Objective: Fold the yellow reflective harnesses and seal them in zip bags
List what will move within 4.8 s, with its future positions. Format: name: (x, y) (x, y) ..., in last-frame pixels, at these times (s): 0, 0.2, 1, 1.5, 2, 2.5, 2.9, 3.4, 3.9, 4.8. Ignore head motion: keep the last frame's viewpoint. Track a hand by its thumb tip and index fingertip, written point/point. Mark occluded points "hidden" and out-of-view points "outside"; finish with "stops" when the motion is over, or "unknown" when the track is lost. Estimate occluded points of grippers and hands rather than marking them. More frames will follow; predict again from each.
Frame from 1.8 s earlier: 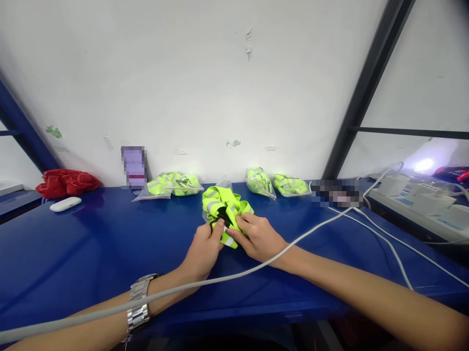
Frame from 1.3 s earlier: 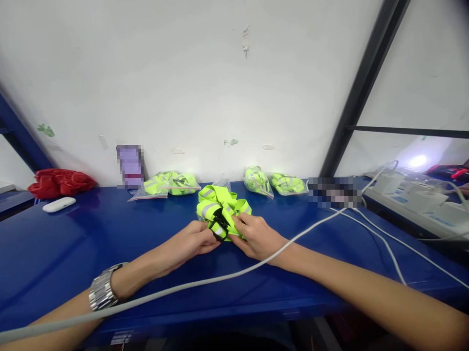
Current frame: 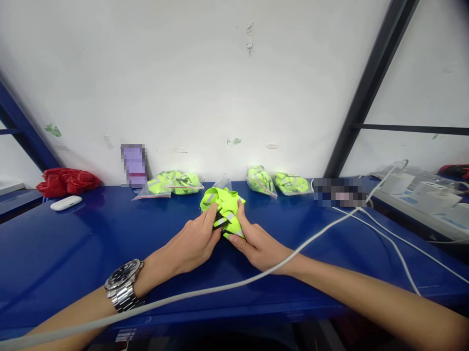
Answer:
yellow reflective harness: (224, 211) (223, 213) (220, 214) (223, 217) (224, 216) (224, 214) (227, 210) (230, 196) (232, 189) (221, 192)
left hand: (217, 228)/(221, 205) (224, 236)/(221, 204) (211, 234)/(221, 211) (221, 242)/(224, 228) (234, 216)/(214, 219) (231, 205)/(223, 202) (217, 209)/(214, 212) (231, 204)/(218, 208) (238, 193)/(222, 188) (235, 194)/(230, 185)
right hand: (230, 236)/(230, 203) (230, 235)/(233, 201) (236, 231)/(232, 207) (236, 246)/(238, 236) (235, 208)/(242, 219) (226, 235)/(227, 211) (232, 227)/(237, 214) (234, 207)/(242, 211) (238, 199)/(242, 205) (229, 204)/(239, 216)

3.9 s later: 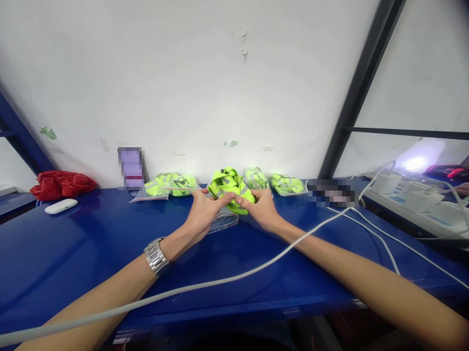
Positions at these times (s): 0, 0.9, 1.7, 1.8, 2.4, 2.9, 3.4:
yellow reflective harness: (229, 190) (219, 193) (228, 196) (229, 197) (235, 204) (245, 196) (234, 213)
clear zip bag: (222, 221) (222, 221) (187, 215) (188, 215) (190, 210) (199, 219) (211, 200)
left hand: (235, 194)/(220, 189) (232, 195)/(227, 185) (242, 210)/(238, 191) (242, 211)/(239, 195) (246, 220)/(246, 202) (218, 197)/(215, 175) (207, 209)/(206, 213)
right hand: (235, 199)/(239, 205) (227, 204)/(236, 216) (222, 232)/(218, 209) (223, 235)/(219, 212) (226, 234)/(228, 216) (236, 215)/(237, 202) (239, 226)/(225, 195)

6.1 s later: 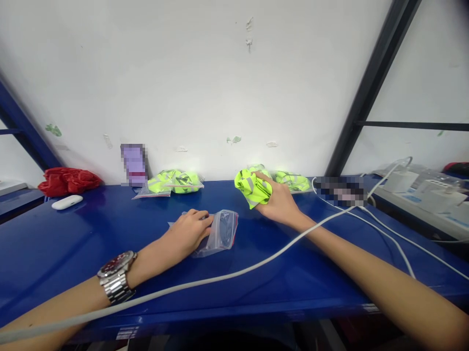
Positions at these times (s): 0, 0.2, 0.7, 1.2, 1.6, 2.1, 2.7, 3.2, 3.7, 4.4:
yellow reflective harness: hidden (253, 189) (251, 194) (249, 211) (246, 220) (239, 218) (235, 220) (237, 222) stops
clear zip bag: (214, 232) (215, 233) (207, 223) (213, 217) (212, 220) (199, 220) (189, 214) stops
left hand: (213, 223)/(213, 221) (211, 241)/(218, 229) (212, 215)/(213, 196) (223, 238)/(225, 199) (224, 240)/(226, 204) (235, 245)/(232, 203) (233, 238)/(232, 196) (229, 240)/(229, 181) (224, 244)/(232, 185) (227, 239)/(241, 190)

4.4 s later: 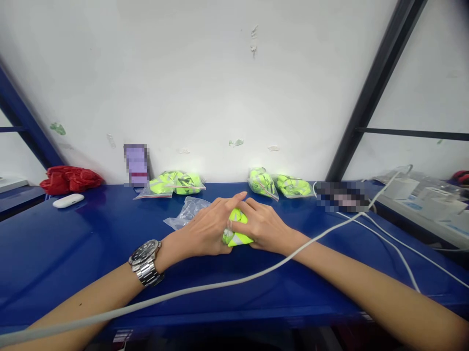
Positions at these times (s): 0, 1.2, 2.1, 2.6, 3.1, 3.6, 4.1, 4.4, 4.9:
left hand: (227, 243)/(243, 193) (227, 252)/(232, 223) (222, 245)/(230, 215) (220, 243)/(233, 214) (220, 240)/(231, 210) (220, 234)/(228, 197) (227, 232)/(232, 190) (228, 232)/(237, 193) (223, 235)/(264, 206)
right hand: (243, 228)/(226, 224) (245, 244)/(221, 227) (230, 234)/(229, 197) (234, 228)/(234, 198) (231, 234)/(236, 208) (240, 230)/(231, 215) (235, 233)/(225, 229) (229, 234)/(221, 236) (233, 227)/(228, 230)

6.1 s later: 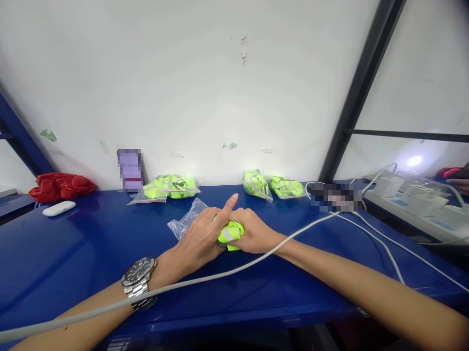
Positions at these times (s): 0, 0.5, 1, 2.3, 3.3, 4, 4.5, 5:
yellow reflective harness: (230, 233) (232, 232) (232, 230) (228, 226) (233, 223) (226, 227) (215, 221) (218, 211)
clear zip bag: (188, 219) (188, 216) (189, 216) (193, 212) (205, 218) (208, 217) (208, 216) (216, 211)
left hand: (224, 233)/(234, 199) (218, 233)/(217, 189) (223, 231)/(228, 195) (220, 236)/(225, 217) (221, 238)/(224, 214) (226, 240)/(233, 207) (235, 240)/(243, 217) (221, 223)/(224, 194)
right hand: (226, 240)/(221, 235) (224, 223)/(214, 228) (223, 218)/(222, 209) (223, 222)/(224, 227) (230, 236)/(231, 228) (229, 241)/(226, 239) unknown

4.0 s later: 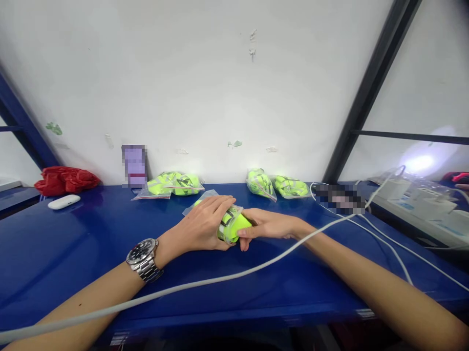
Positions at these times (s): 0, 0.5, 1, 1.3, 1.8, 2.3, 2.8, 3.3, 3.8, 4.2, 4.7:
yellow reflective harness: (231, 223) (220, 217) (224, 207) (221, 203) (218, 206) (220, 207) (225, 208) (222, 205) (221, 209) (219, 209) (222, 206)
clear zip bag: (213, 214) (213, 212) (222, 207) stops
left hand: (230, 237)/(238, 204) (240, 237)/(248, 214) (226, 219)/(231, 190) (230, 213)/(229, 181) (225, 207)/(221, 176) (216, 195)/(218, 196) (221, 191)/(223, 197) (211, 188)/(214, 192) (217, 191)/(207, 190) (208, 178)/(206, 183) (207, 179)/(204, 187)

